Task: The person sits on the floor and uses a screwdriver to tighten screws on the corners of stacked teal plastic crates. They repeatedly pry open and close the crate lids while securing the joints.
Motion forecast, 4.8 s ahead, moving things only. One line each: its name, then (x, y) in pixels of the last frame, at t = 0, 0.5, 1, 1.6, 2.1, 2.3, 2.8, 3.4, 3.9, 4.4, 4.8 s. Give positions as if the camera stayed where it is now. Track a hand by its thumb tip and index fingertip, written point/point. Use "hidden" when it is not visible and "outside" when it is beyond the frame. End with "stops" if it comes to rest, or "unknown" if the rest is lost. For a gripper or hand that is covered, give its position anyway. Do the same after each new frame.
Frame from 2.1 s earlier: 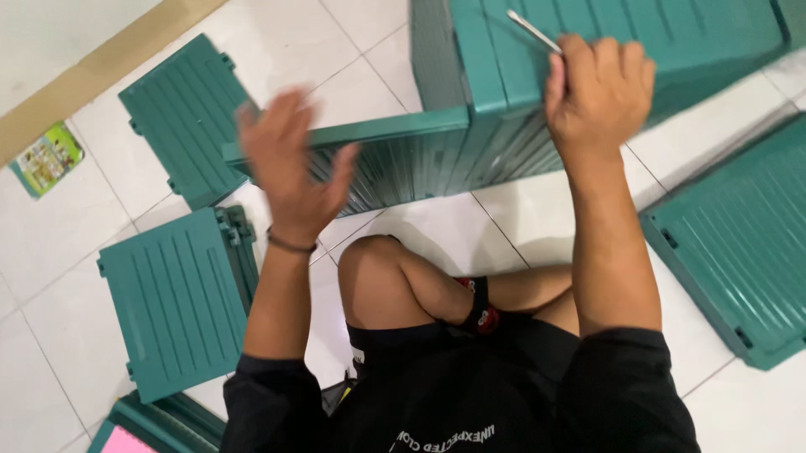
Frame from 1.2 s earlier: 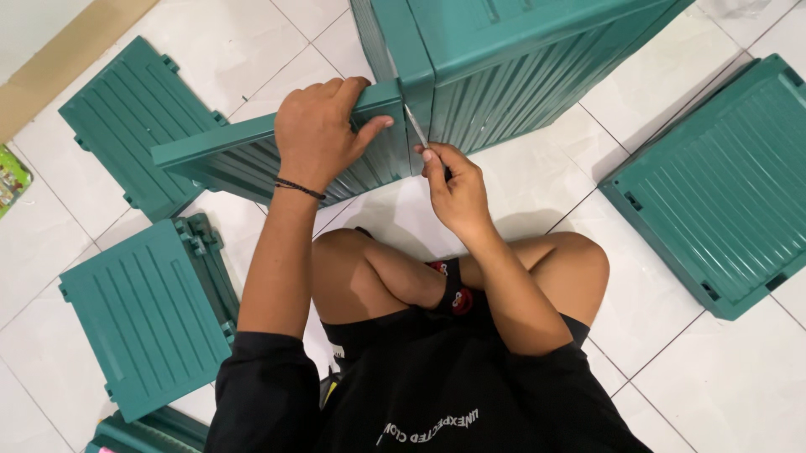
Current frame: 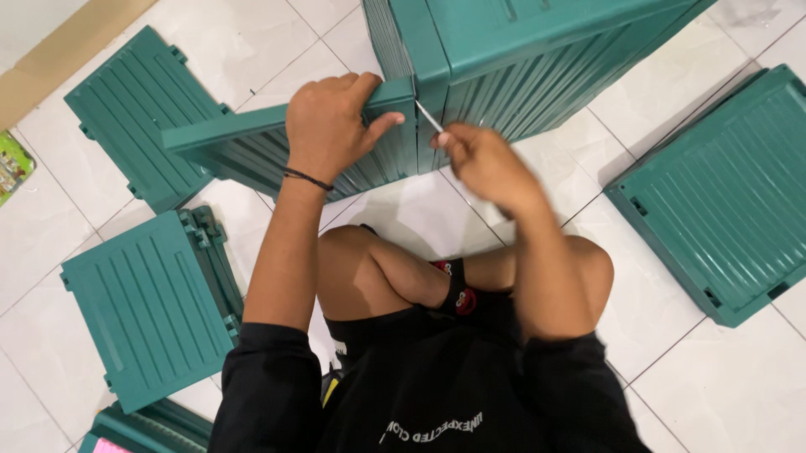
green-handled screwdriver: (446, 135) (433, 144) (425, 151) (421, 150) (440, 145) (424, 146) (443, 144) (434, 174) (424, 164) (436, 160) (434, 169)
left hand: (403, 119)/(371, 90) (406, 117)/(374, 91) (404, 120)/(372, 93) (401, 119)/(367, 91) (403, 120)/(369, 93) (400, 118)/(367, 92) (401, 121)/(369, 97) (397, 116)/(364, 91) stops
right hand: (445, 135)/(437, 148) (427, 143)/(430, 150) (418, 156)/(413, 160) (414, 152)/(412, 157) (435, 149)/(432, 159) (417, 150)/(422, 155) (439, 153)/(436, 157) (434, 209)/(440, 163) (422, 195)/(428, 149) (441, 181)/(433, 137) (432, 186)/(432, 140)

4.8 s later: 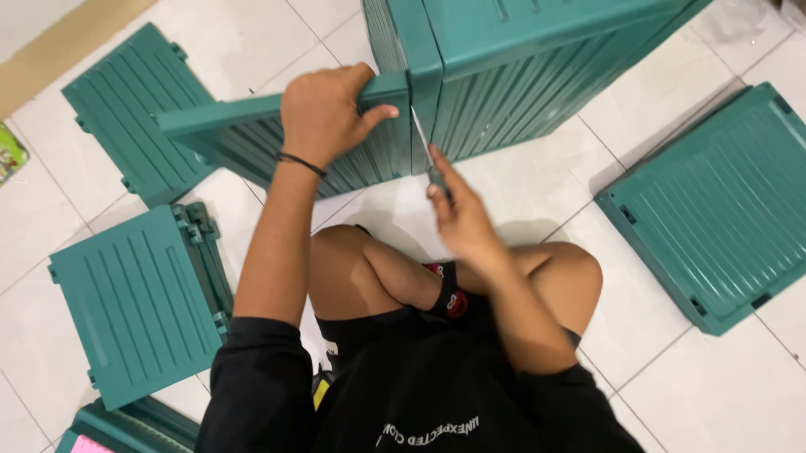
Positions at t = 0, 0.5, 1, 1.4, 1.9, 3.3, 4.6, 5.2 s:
green-handled screwdriver: (432, 166) (431, 150) (425, 176) (420, 152) (421, 149) (435, 153) (418, 159) (430, 149)
right hand: (429, 183)/(430, 138) (434, 177)/(429, 132) (425, 194)/(428, 150) (420, 178)/(425, 131) (420, 176)/(425, 135) (435, 172)/(427, 128) (414, 178)/(416, 138) (428, 166)/(425, 130)

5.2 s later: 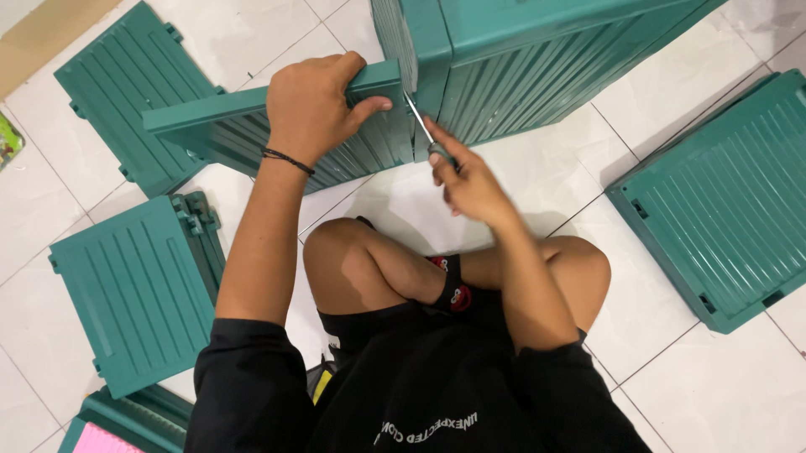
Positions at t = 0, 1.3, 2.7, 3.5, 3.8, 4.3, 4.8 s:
green-handled screwdriver: (433, 143) (430, 151) (430, 169) (447, 195) (448, 206) (442, 200) (454, 206)
teal ribbed plastic panel: (285, 126) (282, 129) (284, 129) (294, 138) (290, 150) (294, 140) (310, 150)
left hand: (390, 105)/(355, 81) (389, 103)/(355, 74) (389, 111)/(357, 80) (396, 126)/(368, 93) (387, 138)/(361, 107) (399, 140)/(382, 101) (394, 140)/(384, 103)
right hand: (431, 161)/(428, 122) (431, 163)/(423, 137) (431, 176)/(425, 157) (444, 204)/(445, 187) (449, 214)/(451, 197) (437, 208)/(446, 189) (424, 147)/(443, 121)

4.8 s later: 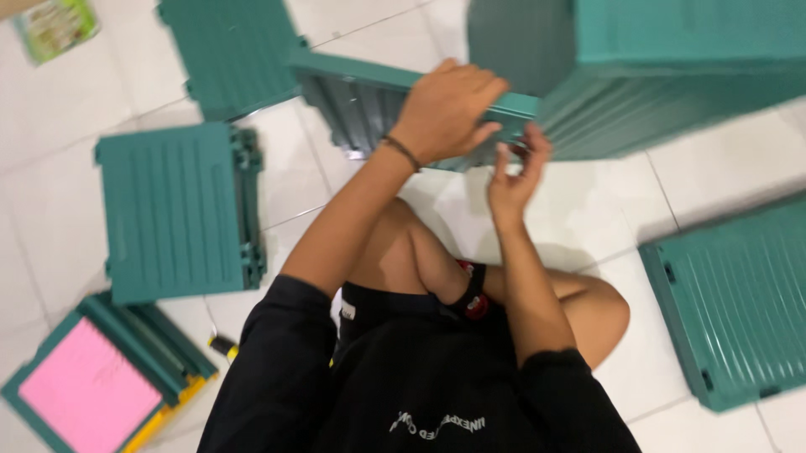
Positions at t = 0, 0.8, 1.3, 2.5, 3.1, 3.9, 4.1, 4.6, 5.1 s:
green-handled screwdriver: (501, 214) (528, 229) stops
teal ribbed plastic panel: (409, 116) (410, 114) (404, 107) (325, 92) (230, 6) (224, 23) (227, 25) (238, 43) (289, 34)
left hand: (493, 130)/(499, 91) (329, 145)/(295, 110) (345, 138)/(331, 118) (346, 210)/(340, 191) (273, 100)/(269, 90) (249, 88)/(240, 83) (252, 90)/(241, 92) (262, 113)/(264, 136) (412, 89)/(376, 69)
right hand: (501, 147)/(530, 127) (484, 144)/(497, 129) (470, 145)/(473, 142) (418, 108)/(412, 111) (398, 181)/(413, 143) (409, 184)/(425, 144) (411, 183)/(426, 144) (407, 189)/(422, 150) (434, 182)/(441, 152)

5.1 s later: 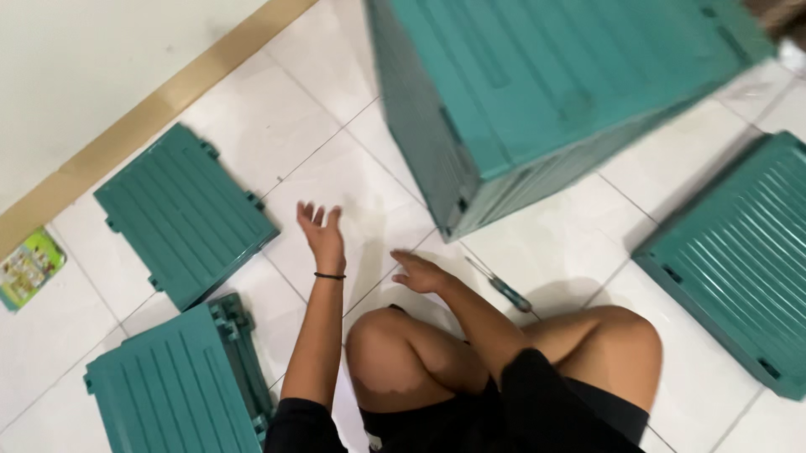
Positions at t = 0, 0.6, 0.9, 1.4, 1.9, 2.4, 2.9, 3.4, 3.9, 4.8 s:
green-handled screwdriver: (497, 283) (506, 274) (505, 273) (539, 244) (557, 231) (531, 230) (542, 232) (544, 232) (523, 242) (516, 241)
left hand: (335, 207)/(299, 199) (521, 211)/(532, 144) (508, 186)/(532, 138) (513, 124)/(536, 100) (515, 132)/(539, 106) stops
right hand: (387, 277)/(385, 247) (505, 285)/(513, 264) (503, 282)/(507, 264) (532, 257)/(539, 227) (555, 247)/(551, 212) (517, 253)/(532, 213) (535, 246)/(537, 205) (539, 251)/(534, 210) (514, 255)/(522, 217) (510, 253)/(516, 213)

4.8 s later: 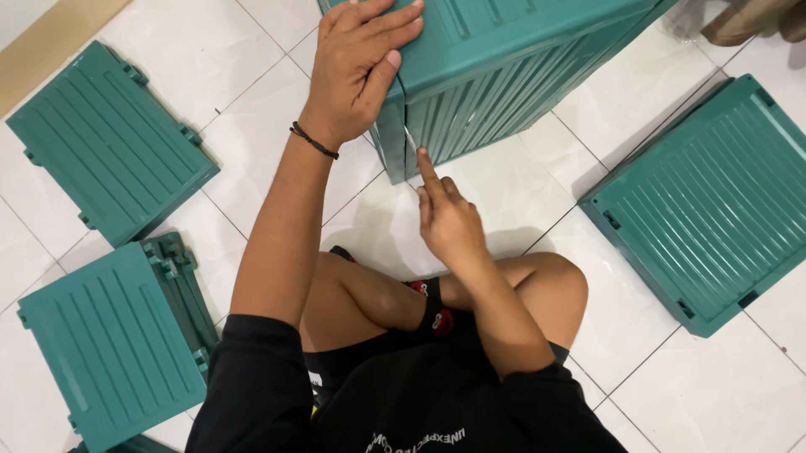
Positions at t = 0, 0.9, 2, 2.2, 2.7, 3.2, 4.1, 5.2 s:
green-handled screwdriver: (422, 179) (439, 178) (438, 155) (411, 169) (442, 150) (428, 160) (422, 159) (424, 147)
left hand: (393, 55)/(418, 28) (389, 55)/(414, 27) (381, 55)/(405, 28) (379, 54)/(404, 29) (377, 49)/(401, 23) (375, 49)/(399, 22) (371, 48)/(396, 23) (368, 39)/(390, 25)
right hand: (421, 192)/(424, 150) (437, 192)/(437, 152) (426, 168)/(416, 126) (404, 184)/(412, 139) (433, 162)/(416, 125) (426, 174)/(416, 136) (415, 169)/(407, 128) (426, 155)/(408, 123)

